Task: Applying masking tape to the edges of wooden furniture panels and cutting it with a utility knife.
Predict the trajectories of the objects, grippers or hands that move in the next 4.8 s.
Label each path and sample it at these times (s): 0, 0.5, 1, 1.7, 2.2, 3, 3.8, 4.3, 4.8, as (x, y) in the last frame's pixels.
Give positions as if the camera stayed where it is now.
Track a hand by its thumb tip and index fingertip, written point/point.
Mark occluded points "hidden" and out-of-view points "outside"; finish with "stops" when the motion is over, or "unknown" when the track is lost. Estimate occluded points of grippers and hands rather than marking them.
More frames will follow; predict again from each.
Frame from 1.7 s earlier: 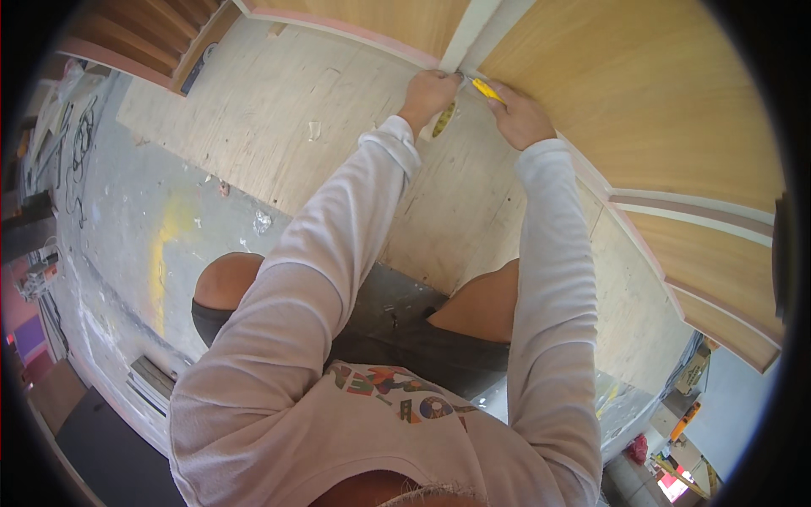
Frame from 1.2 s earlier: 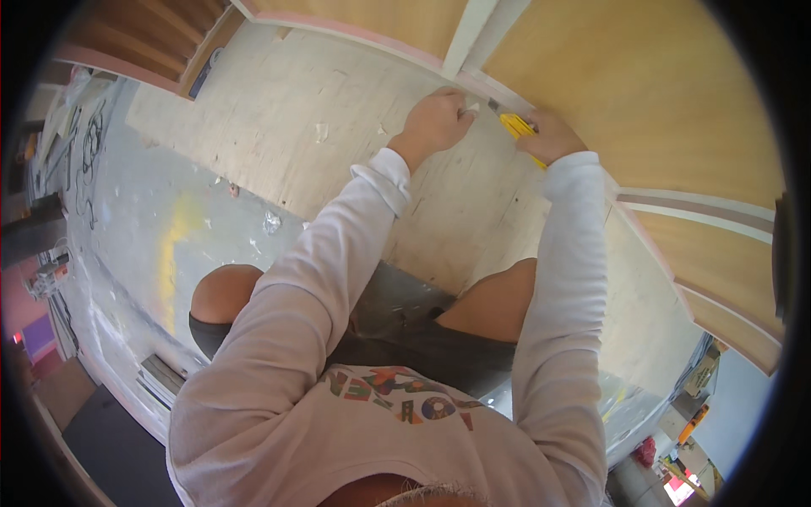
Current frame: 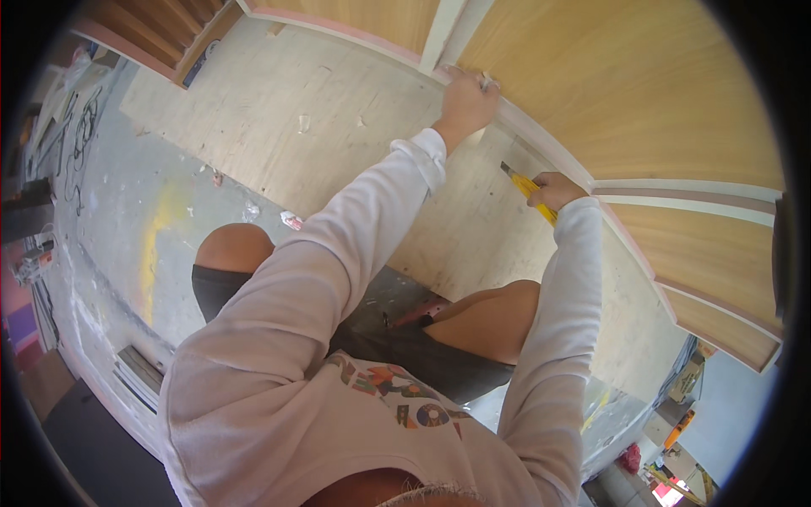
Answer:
yellow utility knife: (528, 189) (543, 208) (371, 106) stops
roll of masking tape: (426, 114) (426, 114) (426, 114) (426, 114) (426, 114) (512, 213) (354, 74) (340, 5) outside
left hand: (500, 90)/(485, 91) (501, 87)/(483, 93) (480, 147)/(473, 139) (587, 150)/(588, 144) (297, 34)/(312, 14) (216, 255)/(261, 208) (224, 63)/(227, 55) outside unknown
right hand: (531, 200)/(534, 187) (531, 212)/(533, 196) (508, 166)/(512, 150) (572, 162)/(566, 169) (481, 261)/(497, 233) (510, 237)/(517, 220) (367, 105)/(367, 83) (322, 17)/outside unknown

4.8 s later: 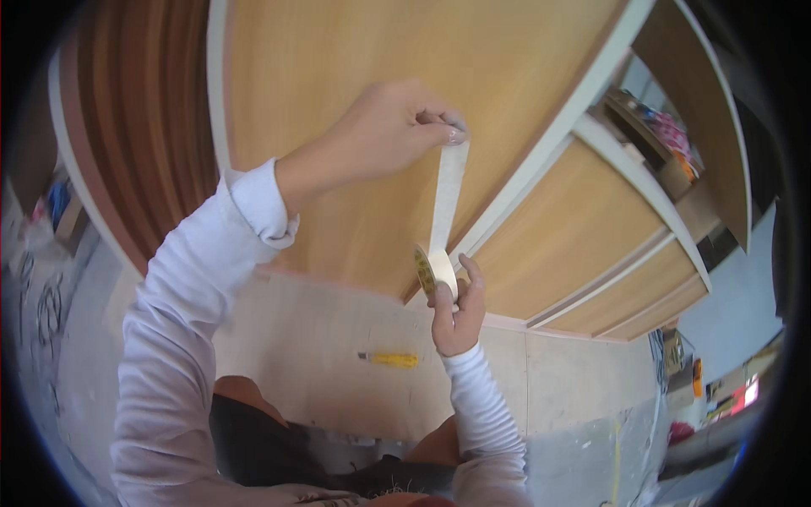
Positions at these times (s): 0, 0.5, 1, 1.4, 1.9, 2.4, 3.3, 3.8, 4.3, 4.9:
roll of masking tape: (436, 274) (417, 247) (494, 202) (541, 171) (546, 151) (545, 147) (527, 159) (502, 147) (527, 171) (476, 198)
left hand: (448, 133)/(448, 132) (444, 64)/(444, 61) outside unknown
right hand: (436, 286)/(454, 263) (411, 262)/(440, 236) (488, 218)/(508, 180) (531, 162)/(547, 136) (534, 142)/(548, 117) (533, 141)/(548, 116) (530, 157)/(566, 128) (519, 147)/(538, 123) (522, 182)/(553, 154) (459, 215)/(487, 187)

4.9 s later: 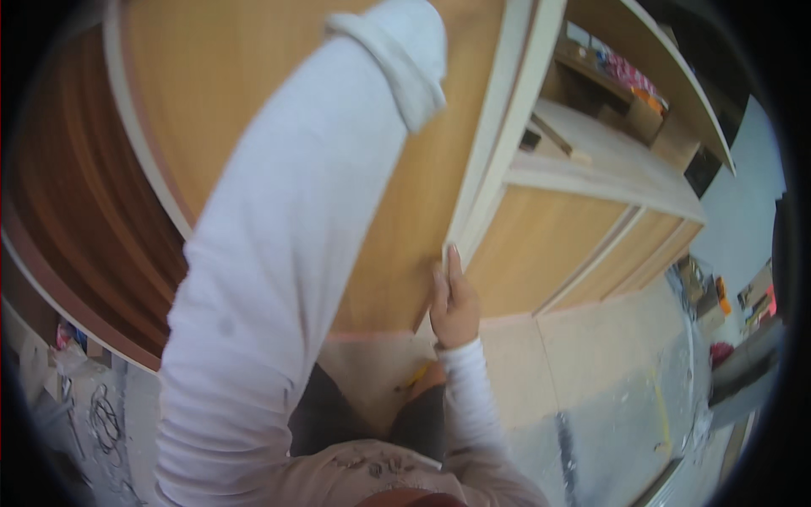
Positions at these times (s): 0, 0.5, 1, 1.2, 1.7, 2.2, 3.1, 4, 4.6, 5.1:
roll of masking tape: (446, 264) (448, 247) (451, 241) (454, 250) (448, 247) (449, 246) (449, 249) (445, 243) (450, 249) (444, 259)
right hand: (437, 274)/(455, 244) (441, 261)/(455, 234) (445, 253)/(458, 227) (444, 260)/(457, 233) (442, 257)/(455, 230) (442, 257)/(453, 231) (446, 254)/(458, 227) (439, 252)/(449, 225) stops

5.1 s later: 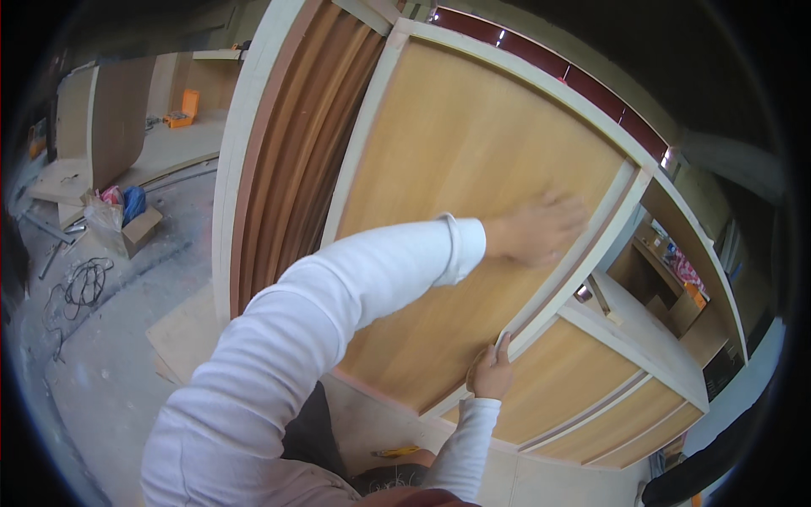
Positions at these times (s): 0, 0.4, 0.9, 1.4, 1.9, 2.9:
roll of masking tape: (489, 355) (494, 346) (490, 344) (496, 342) (494, 349) (501, 335)
left hand: (557, 251)/(587, 223) (549, 134)/(553, 85) (608, 179)/(619, 141) (616, 472)/(624, 491) (585, 471)/(610, 498) (522, 470)/(544, 466)

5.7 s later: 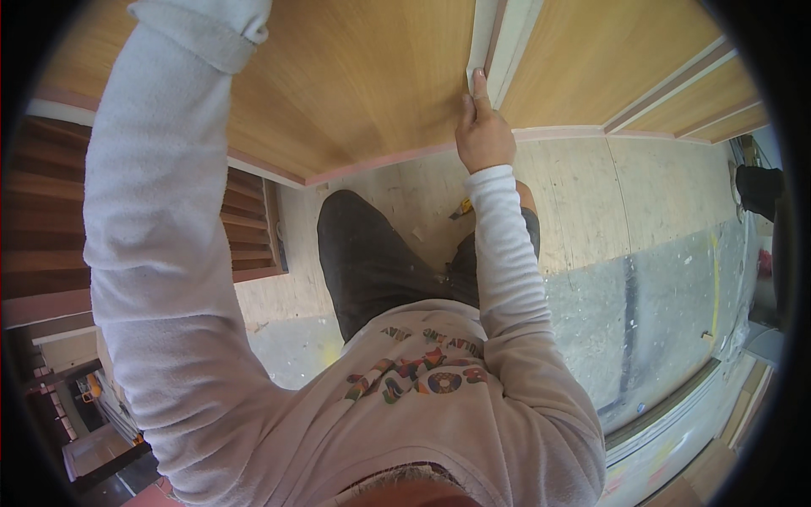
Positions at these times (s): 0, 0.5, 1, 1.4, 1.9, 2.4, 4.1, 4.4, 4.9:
roll of masking tape: (473, 86) (476, 80) (486, 105) (465, 127) (456, 141) (455, 140) (463, 170) (459, 145) (459, 133)
right hand: (465, 98)/(476, 71) (468, 89)/(479, 65) (473, 95)/(484, 70) (466, 130)/(477, 109) (462, 120)/(462, 120) (464, 109)/(462, 123) (457, 173)/(467, 151) (457, 149)/(462, 129) (457, 141)/(458, 122)

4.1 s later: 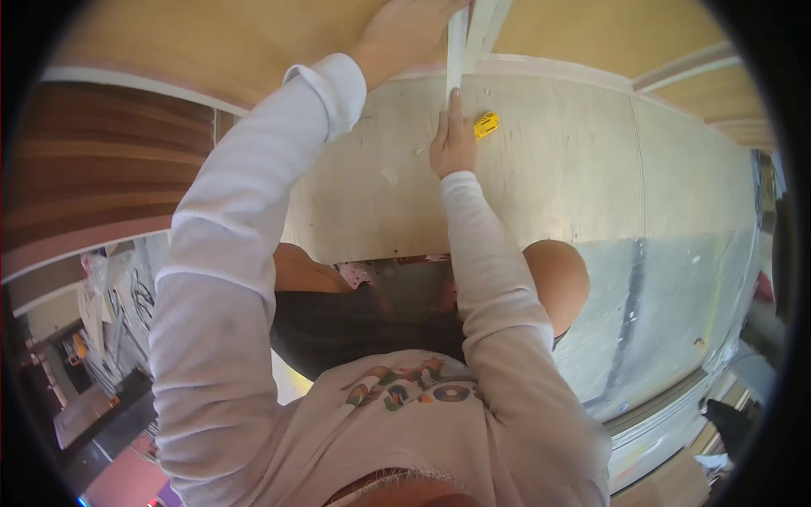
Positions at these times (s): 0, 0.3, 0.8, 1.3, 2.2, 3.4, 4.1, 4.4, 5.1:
yellow utility knife: (484, 125) (484, 125) (484, 125) (484, 125) (484, 125) (484, 125) (484, 125) (471, 141) (529, 110)
roll of masking tape: (451, 108) (451, 80) (452, 66) (451, 67) (456, 71) (461, 104) (466, 99) (471, 108) (493, 106)
left hand: (457, 25)/outside (454, 22)/outside (458, 22)/outside (456, 29)/outside (442, 57)/(464, 31) (437, 82)/(456, 66) (449, 71)/(457, 80) (465, 74)/(468, 79) (475, 67)/(473, 70)
right hand: (444, 111)/(459, 85) (448, 84)/(457, 62) (448, 75)/(453, 54) (448, 71)/(455, 53) (447, 76)/(459, 61) (455, 85)/(475, 77) (472, 85)/(476, 81) (491, 113)/(492, 97) (530, 116)/(530, 117)

